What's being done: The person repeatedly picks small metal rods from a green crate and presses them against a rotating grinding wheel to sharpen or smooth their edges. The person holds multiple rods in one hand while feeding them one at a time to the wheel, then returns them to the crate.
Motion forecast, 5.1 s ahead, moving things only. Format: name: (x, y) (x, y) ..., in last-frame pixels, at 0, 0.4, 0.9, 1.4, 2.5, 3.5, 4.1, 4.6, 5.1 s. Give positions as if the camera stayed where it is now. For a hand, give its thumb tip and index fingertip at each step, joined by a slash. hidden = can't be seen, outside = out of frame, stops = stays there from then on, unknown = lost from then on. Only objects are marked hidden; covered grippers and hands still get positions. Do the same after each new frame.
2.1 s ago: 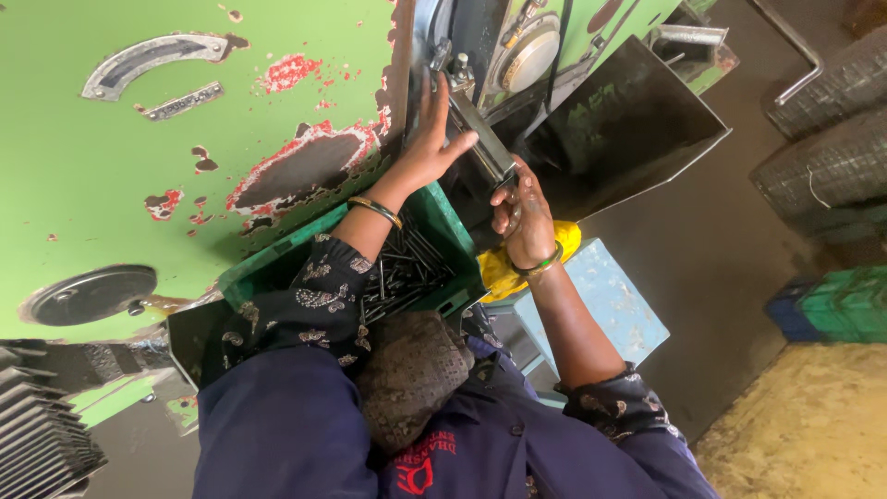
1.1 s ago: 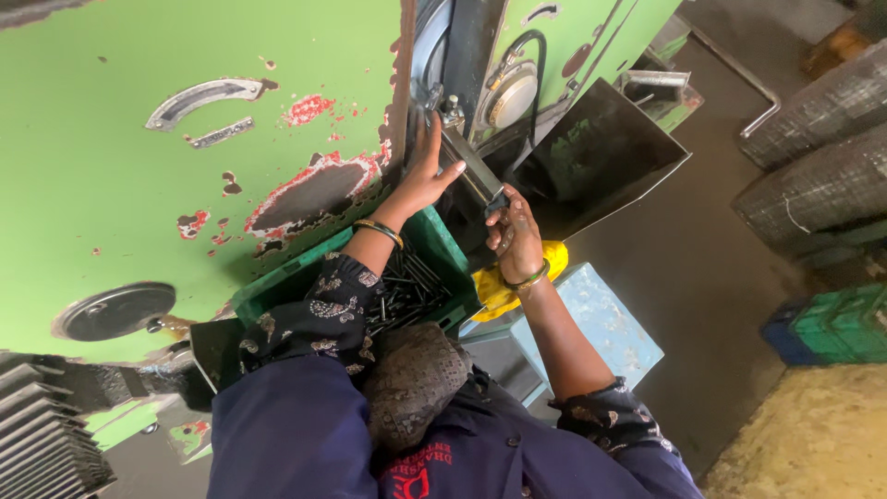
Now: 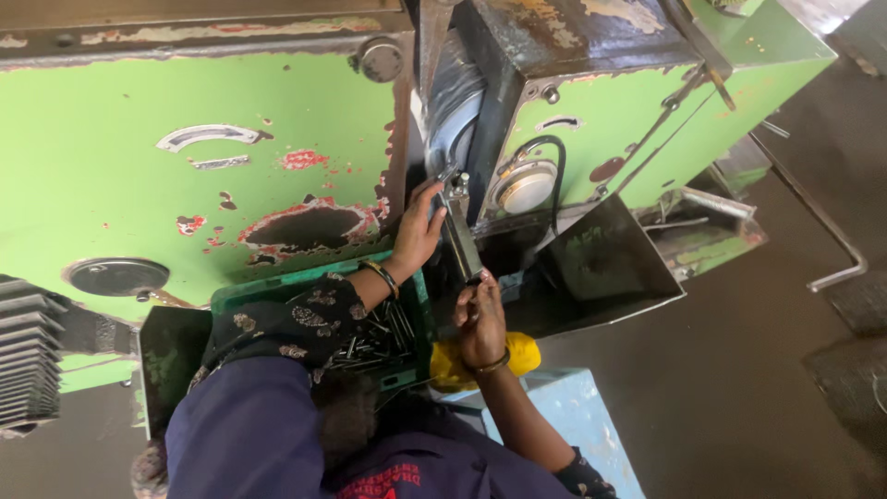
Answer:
left hand: (444, 210)/(440, 184) (460, 195)/(459, 179) (448, 173)/(444, 165) (453, 182)/(450, 168) (345, 318)/(357, 301) (326, 296)/(328, 294) (318, 301)/(324, 300) stops
right hand: (487, 284)/(479, 270) (506, 279)/(498, 262) (494, 271)/(487, 259) (489, 259)/(482, 253) (399, 318)/(404, 297) (321, 304)/(315, 288) (298, 313)/(291, 296) (298, 319)/(293, 298) (290, 319)/(284, 295)

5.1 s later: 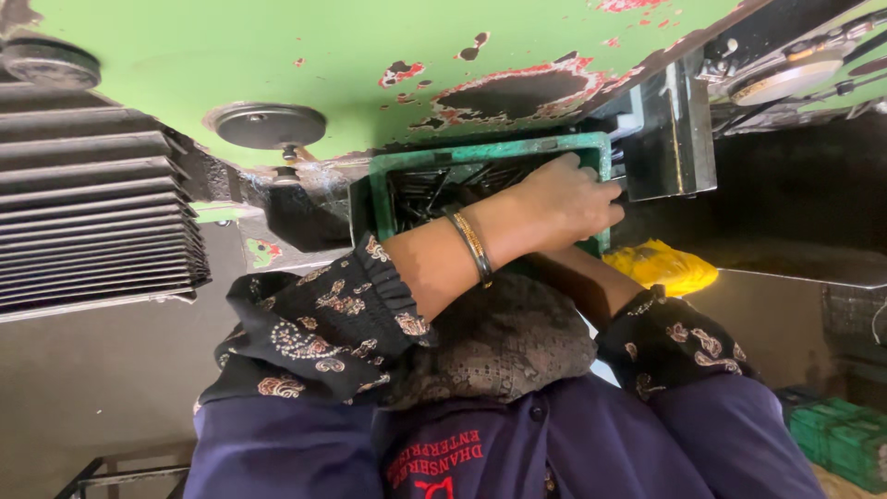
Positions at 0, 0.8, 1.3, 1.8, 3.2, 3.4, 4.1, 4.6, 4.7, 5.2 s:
bunch of small metal rods: hidden hidden (517, 243) hidden (579, 261) (709, 280) (710, 271) (686, 260) (681, 255) (671, 258)
left hand: (588, 220)/(592, 222) (593, 219)/(613, 200) (593, 223)/(617, 200) (593, 233)/(620, 207) (591, 244)/(627, 215) (611, 261)/(650, 232) (723, 174)/(706, 89) (692, 184)/(703, 89) (695, 156)/(706, 82) (680, 170)/(688, 85)
right hand: (481, 208)/(476, 178) (499, 232)/(490, 210) (494, 260)/(480, 235) (499, 176)/(489, 155) (578, 260)/(566, 252) (721, 276)/(705, 264) (729, 258)/(717, 264) (701, 241)/(691, 235) (696, 237)/(686, 227) (676, 242)/(676, 221)

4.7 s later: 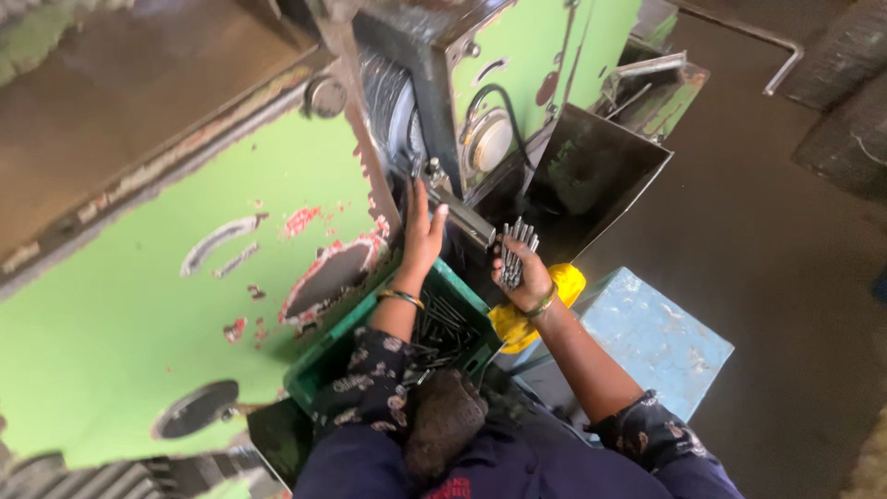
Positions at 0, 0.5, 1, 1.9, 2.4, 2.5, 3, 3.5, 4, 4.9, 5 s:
left hand: (451, 201)/(417, 166) (449, 214)/(410, 175) (459, 211)/(418, 166) (460, 214)/(416, 169) (452, 204)/(416, 170) (460, 212)/(415, 171) (472, 230)/(414, 173) (463, 215)/(416, 173) (450, 202)/(418, 171) (476, 234)/(417, 177) (473, 230)/(417, 178)
right hand: (509, 237)/(502, 236) (498, 250)/(492, 238) (504, 244)/(501, 243) (513, 231)/(506, 222) (507, 248)/(499, 237) (497, 254)/(492, 257) (501, 245)/(493, 243) (511, 237)/(505, 236) (514, 229)/(510, 224) (505, 235)/(498, 239) (510, 234)/(502, 241)

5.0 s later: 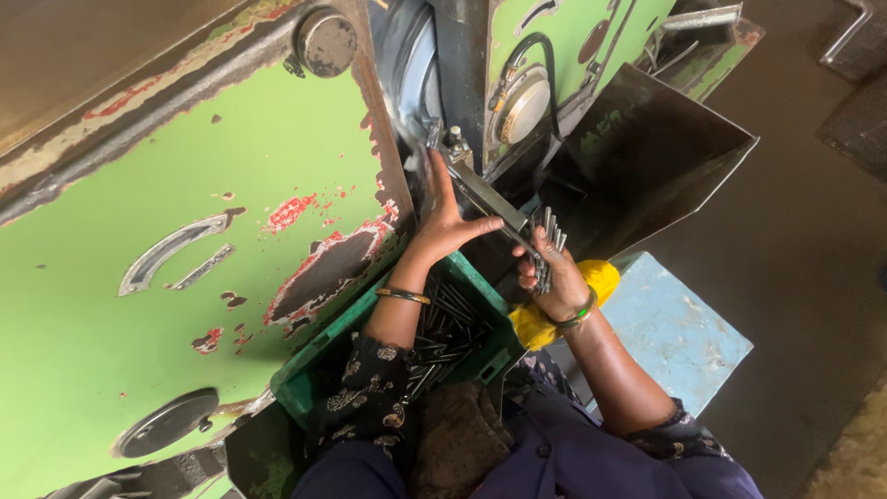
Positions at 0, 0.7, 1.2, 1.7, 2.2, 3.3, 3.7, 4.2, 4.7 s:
left hand: (497, 224)/(429, 152) (495, 220)/(431, 151) (480, 199)/(432, 150) (488, 209)/(432, 153) (502, 227)/(433, 153) (499, 224)/(434, 153) (473, 191)/(435, 152) (502, 227)/(435, 155) (480, 198)/(438, 154)
right hand: (545, 234)/(533, 240) (557, 235)/(550, 230) (551, 252)/(533, 227) (543, 236)/(534, 238) (544, 240)/(531, 216) (541, 247)/(537, 248) (553, 233)/(540, 234) (552, 237)/(541, 237) (545, 248)/(532, 233)

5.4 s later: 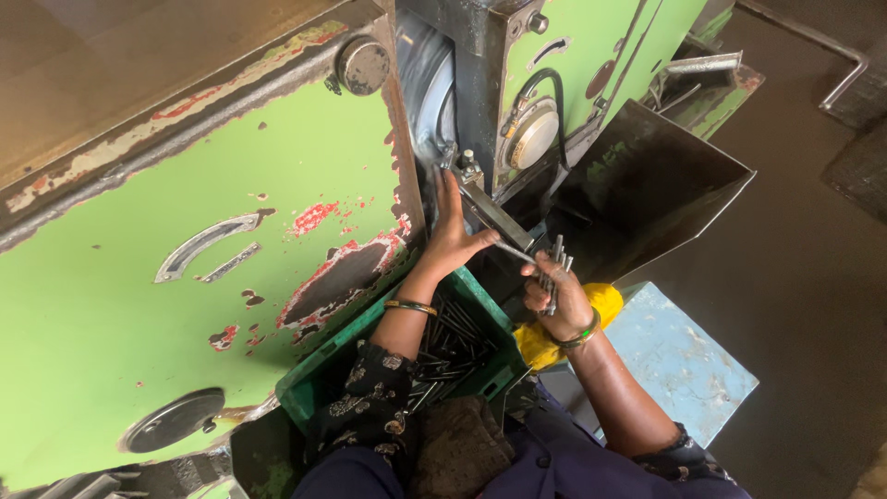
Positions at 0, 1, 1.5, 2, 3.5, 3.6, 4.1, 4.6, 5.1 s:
left hand: (498, 236)/(445, 167) (504, 239)/(444, 169) (479, 210)/(446, 170) (494, 218)/(443, 170) (506, 240)/(444, 171) (500, 235)/(444, 170) (498, 226)/(444, 170) (480, 212)/(445, 169) (500, 234)/(444, 171)
right hand: (547, 258)/(542, 262) (548, 253)/(537, 242) (543, 254)/(532, 236) (541, 266)/(529, 241) (547, 255)/(536, 241) (550, 255)/(537, 241) (557, 249)/(542, 244) (548, 257)/(539, 268) (546, 259)/(537, 267)

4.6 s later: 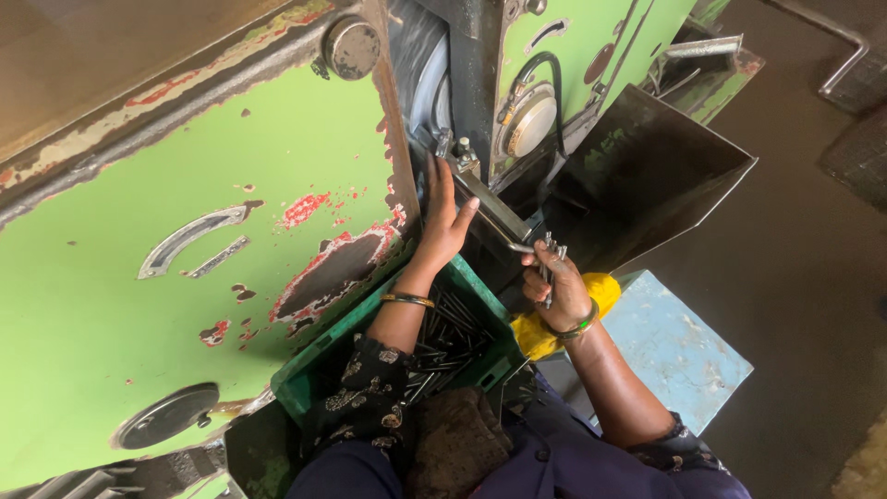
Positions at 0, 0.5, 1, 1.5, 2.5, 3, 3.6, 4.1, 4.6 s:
left hand: (476, 200)/(440, 157) (496, 223)/(438, 158) (492, 216)/(439, 158) (472, 193)/(438, 155) (491, 213)/(437, 158) (497, 228)/(435, 159) (503, 233)/(437, 159) (478, 202)/(439, 159) (504, 234)/(436, 158)
right hand: (545, 246)/(536, 257) (544, 248)/(534, 256) (533, 254)/(530, 242) (544, 248)/(537, 239) (558, 255)/(537, 225) (549, 246)/(530, 224) (555, 242)/(542, 224) (560, 241)/(551, 232) (543, 253)/(526, 224)

